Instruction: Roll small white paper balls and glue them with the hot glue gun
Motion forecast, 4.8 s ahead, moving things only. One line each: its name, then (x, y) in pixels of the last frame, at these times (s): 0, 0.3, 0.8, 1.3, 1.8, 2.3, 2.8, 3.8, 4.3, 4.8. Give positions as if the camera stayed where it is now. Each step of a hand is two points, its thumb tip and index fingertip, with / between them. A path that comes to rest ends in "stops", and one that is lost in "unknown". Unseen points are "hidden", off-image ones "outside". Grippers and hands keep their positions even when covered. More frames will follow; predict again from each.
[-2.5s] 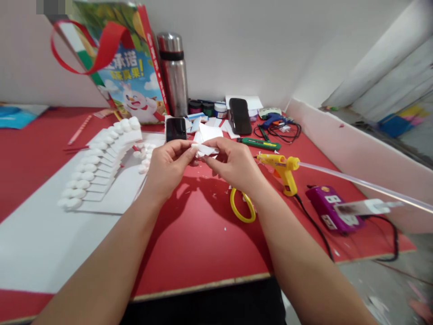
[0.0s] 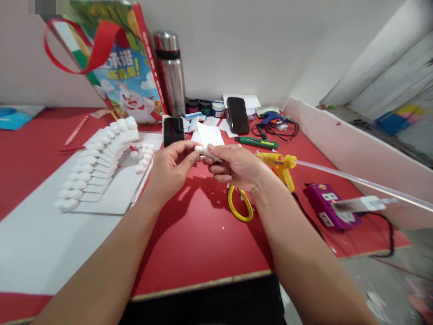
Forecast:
small twisted white tissue piece: (202, 150) (199, 148) (199, 145) (200, 146) (196, 147) (204, 149) (206, 148) (199, 145) (200, 146) (191, 150)
left hand: (204, 150)/(204, 149) (203, 149)/(202, 148) (201, 151)/(202, 143) (202, 150)/(204, 142) (199, 149)/(202, 144) (206, 152)/(207, 146) (200, 148)/(204, 148) (202, 148)/(202, 144) (201, 151)/(205, 139) (192, 162)/(198, 170)
right hand: (204, 147)/(207, 156) (198, 149)/(202, 159) (202, 149)/(200, 158) (202, 148)/(202, 157) (200, 151)/(200, 162) (208, 149)/(211, 160) (213, 127)/(210, 151) (207, 151)/(207, 158) (206, 149)/(206, 157) (202, 154)/(200, 160)

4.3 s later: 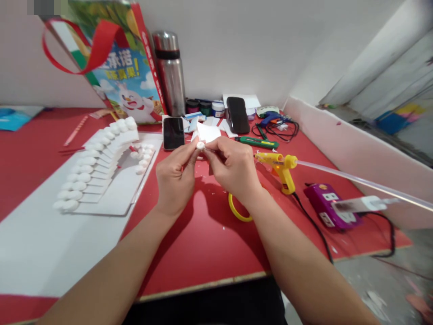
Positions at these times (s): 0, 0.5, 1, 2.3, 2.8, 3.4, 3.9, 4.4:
small twisted white tissue piece: (200, 146) (191, 151) (198, 152) (200, 153) (201, 153) (204, 157) (214, 166) (215, 166)
left hand: (201, 151)/(205, 140) (193, 163)/(198, 171) (199, 157)/(196, 146) (185, 156)/(184, 140) (185, 150)/(186, 141) (191, 151)/(191, 142) (208, 154)/(202, 152) (205, 154)/(202, 153)
right hand: (206, 149)/(206, 157) (202, 155)/(200, 160) (209, 153)/(210, 158) (219, 159)/(220, 162) (222, 162)/(221, 164) (221, 162)/(218, 162) (203, 153)/(206, 158) (203, 157)/(209, 159)

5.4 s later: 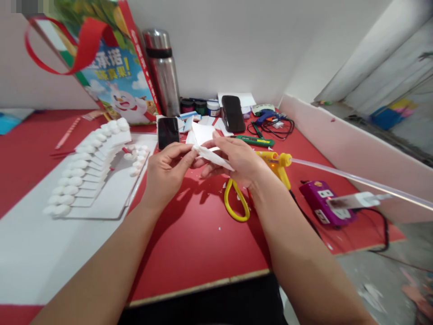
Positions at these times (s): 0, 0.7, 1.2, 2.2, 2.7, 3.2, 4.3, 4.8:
small twisted white tissue piece: (212, 157) (196, 152) (196, 149) (193, 148) (195, 152) (224, 136) stops
white tissue sheet: hidden hidden hidden hidden hidden hidden (196, 152) (207, 164)
left hand: (197, 153)/(200, 151) (195, 152)/(196, 150) (196, 152)/(200, 152) (195, 150)/(195, 148) (197, 158)/(203, 151) (186, 155)/(190, 149) (175, 135)/(184, 137) (196, 150)/(195, 152)
right hand: (205, 133)/(201, 149) (197, 151)/(200, 159) (198, 150)/(198, 158) (196, 149)/(200, 160) (197, 152)/(200, 162) (230, 134)/(236, 120) (221, 144)/(226, 142) (202, 154)/(215, 150)

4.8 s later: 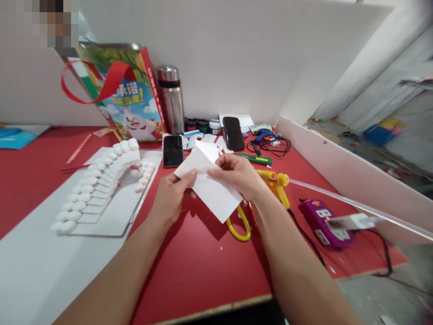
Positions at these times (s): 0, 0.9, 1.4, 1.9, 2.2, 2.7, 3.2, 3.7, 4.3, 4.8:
white tissue sheet: (210, 183) (214, 189) (213, 190) (216, 187) (218, 187) (218, 181) (217, 181) (217, 194) (208, 179) (220, 198)
left hand: (200, 170)/(199, 171) (185, 169)/(190, 165) (198, 170)/(195, 168) (197, 169)/(196, 176) (202, 174)/(202, 172) (197, 173)/(198, 171) (195, 174)/(195, 168) (203, 180)/(205, 170) (196, 172)/(195, 172) (201, 180)/(202, 178)
right hand: (206, 174)/(217, 170) (219, 172)/(211, 173) (216, 176)/(205, 179) (209, 175)/(216, 173) (211, 177)/(216, 172) (237, 168)/(233, 167) (227, 171)/(232, 165) (199, 187)/(197, 192) (206, 183)/(196, 176) (196, 186)/(198, 189)

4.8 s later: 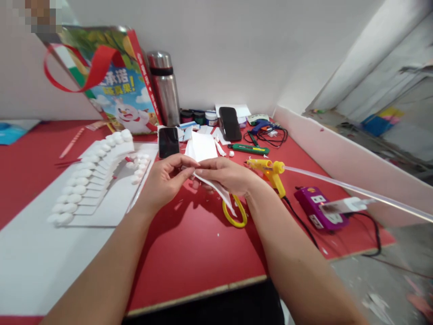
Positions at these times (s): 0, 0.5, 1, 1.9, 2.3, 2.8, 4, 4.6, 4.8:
white tissue sheet: (215, 186) (225, 188) (231, 190) (225, 191) (192, 167) (226, 195) (224, 194) (215, 187) (216, 184)
left hand: (196, 169)/(197, 167) (196, 167)/(196, 168) (200, 175)/(197, 184) (196, 174)/(196, 178) (192, 169)/(188, 179) (196, 175)/(193, 182) (195, 169)/(193, 178) (190, 164)/(190, 173) (190, 164)/(190, 172)
right hand: (191, 174)/(193, 178) (192, 173)/(194, 182) (197, 173)/(200, 184) (197, 168)/(204, 176) (192, 174)/(199, 181) (197, 171)/(203, 179) (197, 167)/(205, 176) (189, 161)/(196, 167) (191, 160)/(197, 167)

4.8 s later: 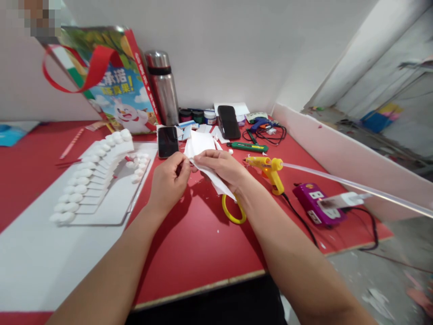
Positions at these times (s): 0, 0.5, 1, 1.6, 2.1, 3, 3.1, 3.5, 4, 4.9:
white tissue sheet: (216, 181) (218, 184) (214, 189) (214, 187) (219, 183) (215, 184) (213, 190) (214, 189) (217, 187) (213, 171)
left hand: (189, 162)/(190, 170) (190, 164)/(191, 173) (192, 166)/(197, 164) (193, 165)/(196, 164) (196, 167)/(200, 159) (192, 163)/(195, 164) (192, 163)/(195, 165) (193, 166)/(200, 163) (195, 164)/(201, 163) (193, 161)/(193, 159)
right hand: (191, 158)/(196, 165) (193, 163)/(199, 166) (198, 164)/(198, 169) (197, 162)/(198, 166) (199, 159)/(203, 163) (195, 162)/(198, 165) (195, 164)/(197, 166) (198, 161)/(200, 165) (196, 162)/(199, 166) (194, 156)/(195, 165)

